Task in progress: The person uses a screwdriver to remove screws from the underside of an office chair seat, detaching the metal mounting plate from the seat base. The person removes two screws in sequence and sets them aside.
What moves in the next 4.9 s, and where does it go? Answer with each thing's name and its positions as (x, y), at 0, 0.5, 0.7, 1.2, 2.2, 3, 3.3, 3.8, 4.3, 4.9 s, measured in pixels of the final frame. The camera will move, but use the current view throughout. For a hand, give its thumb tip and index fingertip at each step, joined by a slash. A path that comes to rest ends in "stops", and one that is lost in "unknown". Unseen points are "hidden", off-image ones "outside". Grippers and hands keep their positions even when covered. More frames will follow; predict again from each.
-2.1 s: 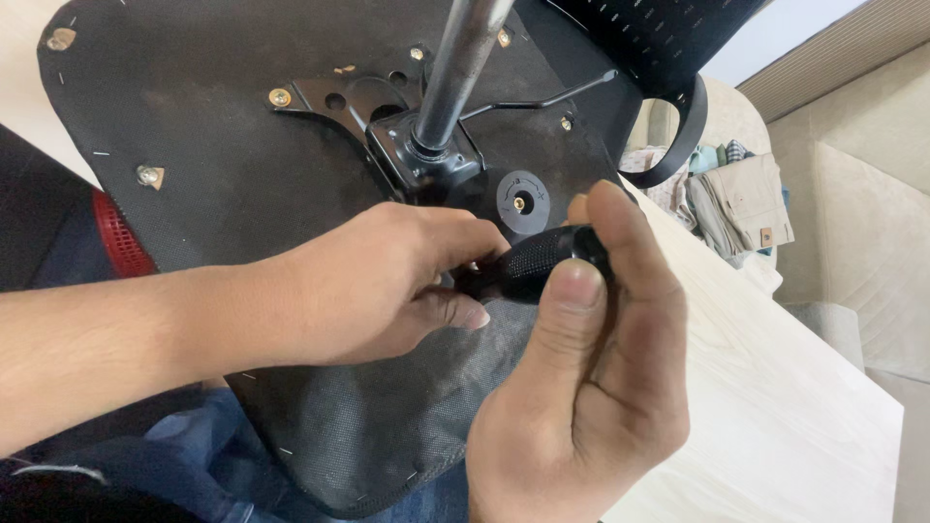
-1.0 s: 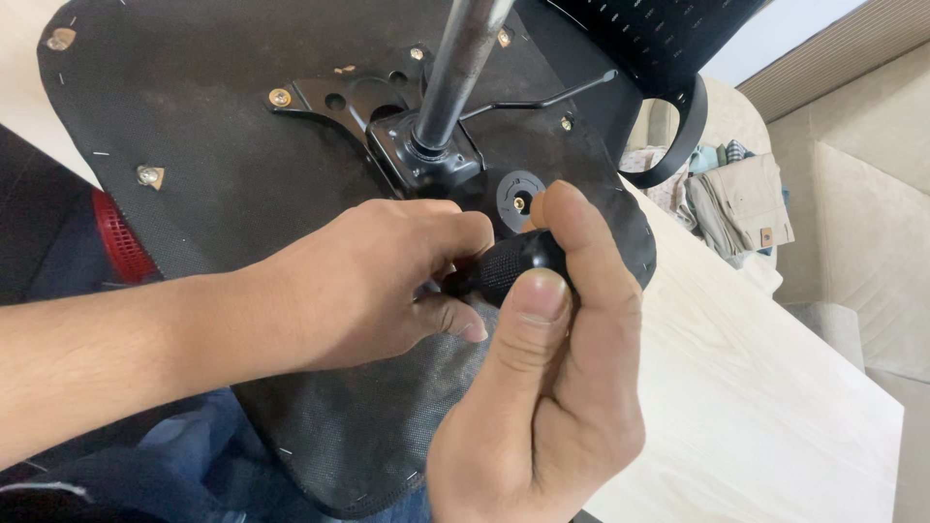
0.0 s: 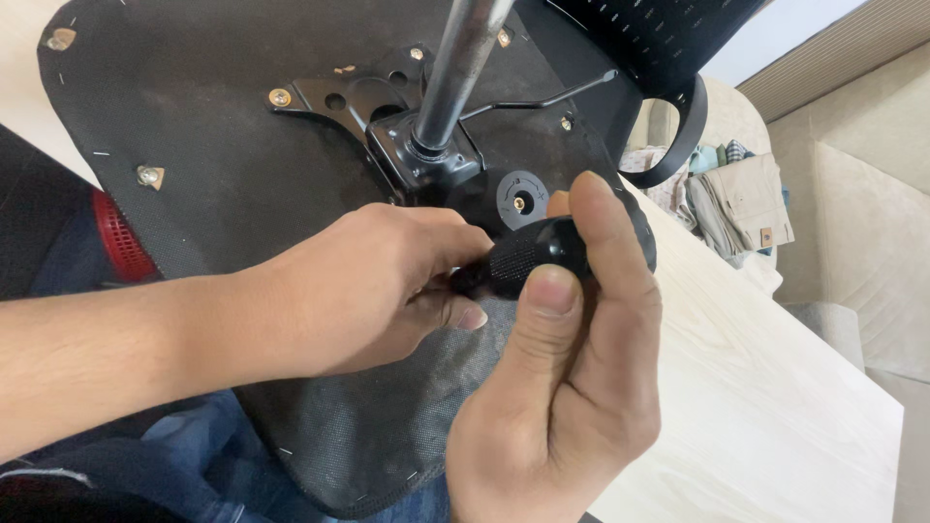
black-handled screwdriver: (506, 266) (488, 281) (491, 271) (497, 285) (479, 284) (480, 292) (491, 294) (494, 297) (475, 287) (479, 273)
left hand: (496, 321)/(501, 272) (488, 337)/(500, 283) (472, 330)/(454, 282) (469, 330)/(470, 290) (490, 341)/(499, 285) (462, 344)/(468, 297) (473, 343)/(482, 306) (478, 343)/(487, 308) (463, 314)/(449, 274) (464, 329)/(464, 290)
right hand: (565, 263)/(608, 198) (541, 264)/(572, 207) (552, 280)/(572, 211) (559, 298)/(585, 236) (529, 256)/(572, 197) (531, 295)/(561, 231) (578, 305)/(583, 238) (555, 295)/(598, 239) (457, 294)/(534, 235) (482, 287)/(547, 228)

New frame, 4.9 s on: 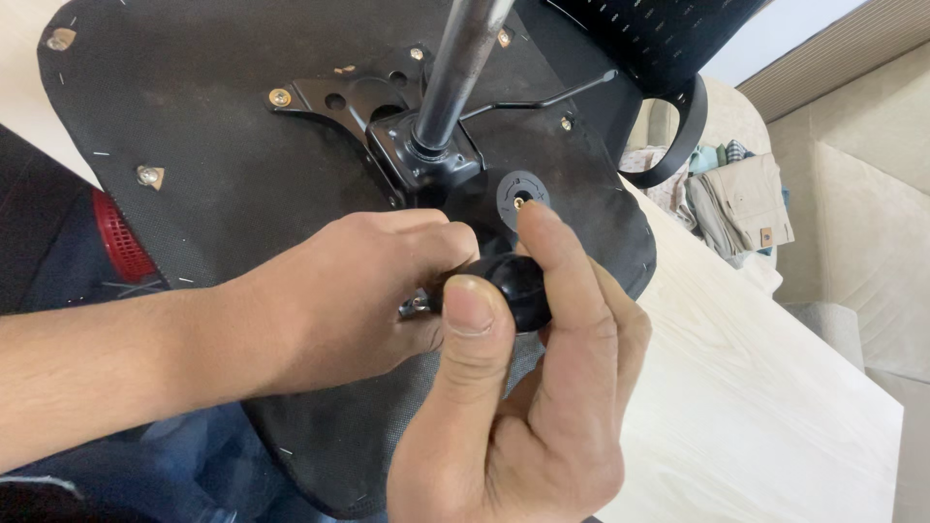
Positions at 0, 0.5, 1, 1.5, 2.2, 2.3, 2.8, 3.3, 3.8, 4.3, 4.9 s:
black-handled screwdriver: (477, 273) (473, 289) (477, 282) (478, 274) (504, 273) (507, 278) (509, 292) (520, 286) (498, 286) (480, 247) (475, 247)
left hand: (462, 329)/(462, 290) (479, 345)/(486, 289) (486, 341)/(502, 294) (471, 336)/(472, 285) (483, 338)/(465, 285) (479, 344)/(465, 280) (483, 347)/(469, 283) (479, 339)/(475, 274) (461, 347)/(459, 293) (463, 310)/(461, 267) (487, 317)/(481, 276)
right hand: (480, 288)/(545, 228) (518, 273)/(570, 217) (519, 266)/(577, 204) (527, 262)/(580, 188) (580, 275)/(596, 207) (571, 259)/(590, 203) (586, 263)/(584, 215) (653, 265)/(576, 230) (633, 209)/(532, 229) (539, 211)/(554, 165) (532, 200)/(553, 151)

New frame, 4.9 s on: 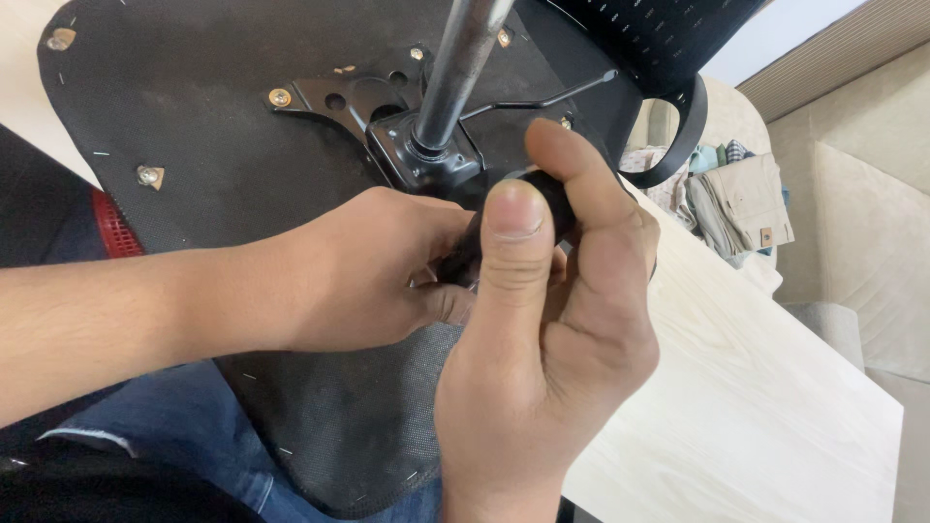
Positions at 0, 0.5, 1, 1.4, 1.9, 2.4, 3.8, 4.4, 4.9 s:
black-handled screwdriver: (474, 244) (485, 251) (499, 257) (495, 275) (496, 279) (502, 279) (519, 273) (513, 272) (522, 265)
left hand: (486, 314)/(480, 274) (501, 322)/(487, 272) (507, 323)/(511, 261) (486, 335)/(459, 283) (491, 345)/(472, 295) (495, 349)/(460, 284) (498, 332)/(492, 284) (488, 335)/(470, 280) (499, 332)/(479, 290)
right hand: (529, 197)/(550, 149) (530, 214)/(564, 159) (545, 232)/(581, 177) (538, 235)/(586, 192) (539, 262)/(587, 212) (550, 257)/(600, 210) (581, 277)/(630, 215) (577, 277)/(602, 210) (593, 261)/(640, 194)

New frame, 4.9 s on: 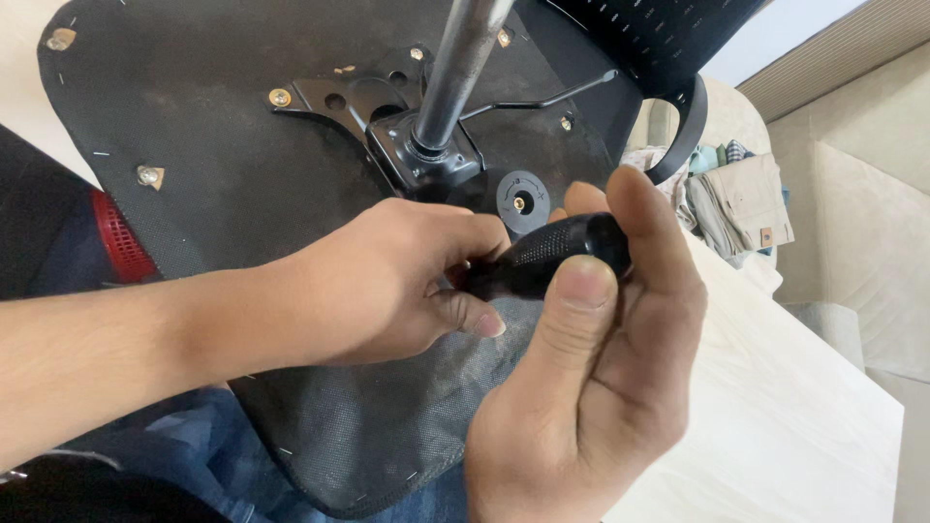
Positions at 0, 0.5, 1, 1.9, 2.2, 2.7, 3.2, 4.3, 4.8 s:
black-handled screwdriver: (526, 266) (518, 255) (507, 268) (502, 260) (525, 266) (490, 285) (484, 283) (506, 292) (490, 287)
left hand: (501, 333)/(481, 290) (498, 326)/(500, 279) (502, 336)/(514, 277) (493, 323)/(492, 286) (492, 322)/(497, 284) (501, 343)/(504, 291) (493, 340)/(486, 284) (483, 346)/(489, 301) (487, 340)/(468, 283)
right hand: (597, 262)/(645, 196) (583, 231)/(637, 162) (548, 256)/(598, 187) (525, 249)/(583, 193) (585, 253)/(624, 192) (518, 269)/(572, 203) (501, 277)/(568, 212) (537, 286)/(585, 236) (500, 279)/(559, 224)

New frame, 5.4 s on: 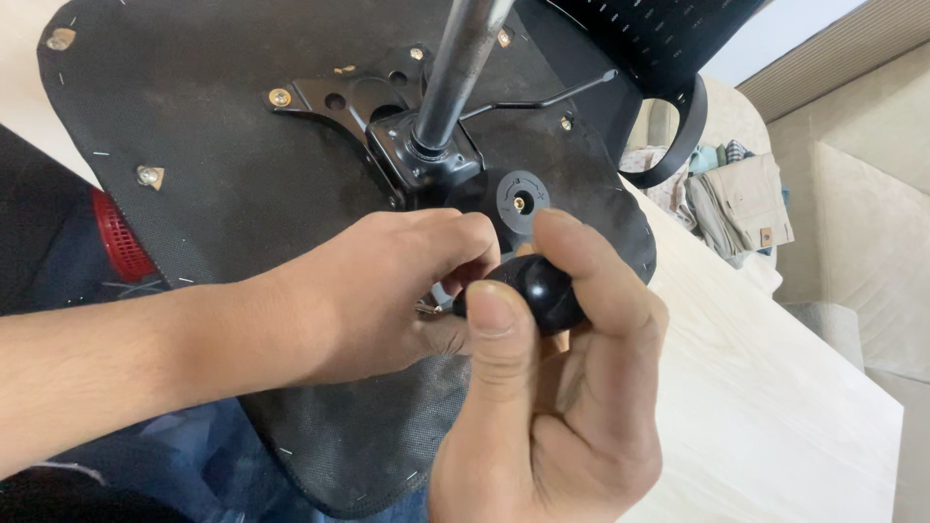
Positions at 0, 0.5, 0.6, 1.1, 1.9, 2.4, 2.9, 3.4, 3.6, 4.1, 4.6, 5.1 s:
black-handled screwdriver: (491, 285) (519, 345) (528, 366) (536, 371) (557, 379) (535, 387) (531, 414) (496, 387) (495, 380) (520, 368) (489, 368) (448, 351)
brass-colored screw: (423, 305) hidden hidden hidden hidden (372, 234) stops
left hand: (496, 340)/(486, 283) (411, 343)/(452, 317) (406, 346)/(417, 343) (407, 343)/(428, 325) (410, 319)/(387, 296) (351, 278)/(366, 244) (159, 117)/(117, 56) (145, 79)/(86, 14) (146, 79)/(96, 6) (142, 75)/(103, 8) (145, 128)/(69, 67) (242, 270)/(225, 209)
right hand: (494, 276)/(556, 225) (546, 336)/(651, 305) (561, 362)/(661, 348) (576, 374)/(665, 368) (601, 390)/(700, 411) (606, 403)/(686, 429) (617, 455)/(596, 448) (563, 442)/(561, 453) (558, 434)/(568, 446) (589, 423)/(601, 429) (584, 398)/(572, 404) (536, 365)/(529, 375)

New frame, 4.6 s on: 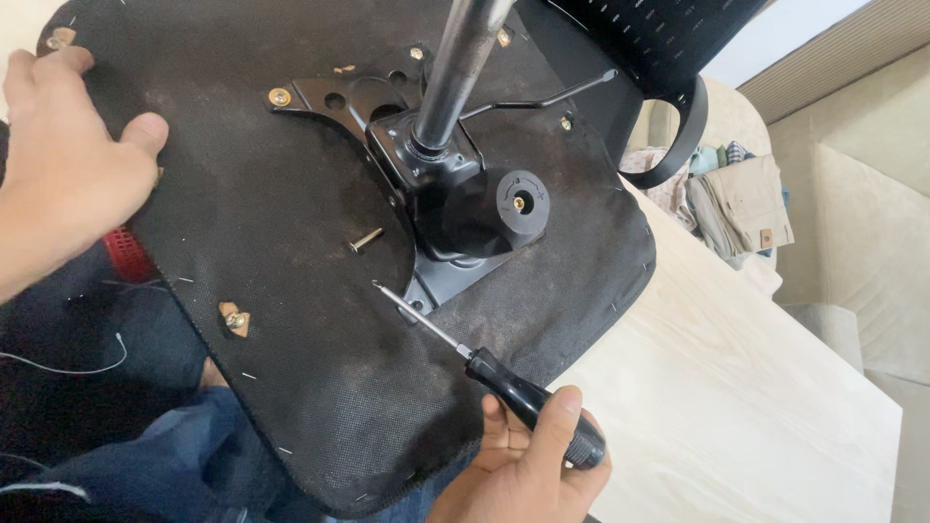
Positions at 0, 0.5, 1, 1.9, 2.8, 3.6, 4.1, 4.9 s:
black-handled screwdriver: (487, 370) (446, 354) (474, 361) (570, 315) (599, 262) (596, 278) (602, 278) (655, 225)
black office chair: (392, 196) (392, 196) (391, 198) (400, 201) (404, 200) (406, 201) stops
left hand: (144, 132)/(69, 71) (241, 273)/(223, 213) (246, 276)/(161, 262) (259, 271)/(194, 234) (346, 337)/(185, 318) (342, 339)/(189, 314) (338, 339)/(193, 320) (475, 296)/(446, 257)
right hand: (581, 400)/(570, 407) (534, 368)/(527, 378) (556, 385)/(550, 393) (657, 305)/(644, 312) (670, 228)/(648, 241) (652, 252)/(648, 242) (658, 252)/(651, 242) (740, 186)/(729, 170)

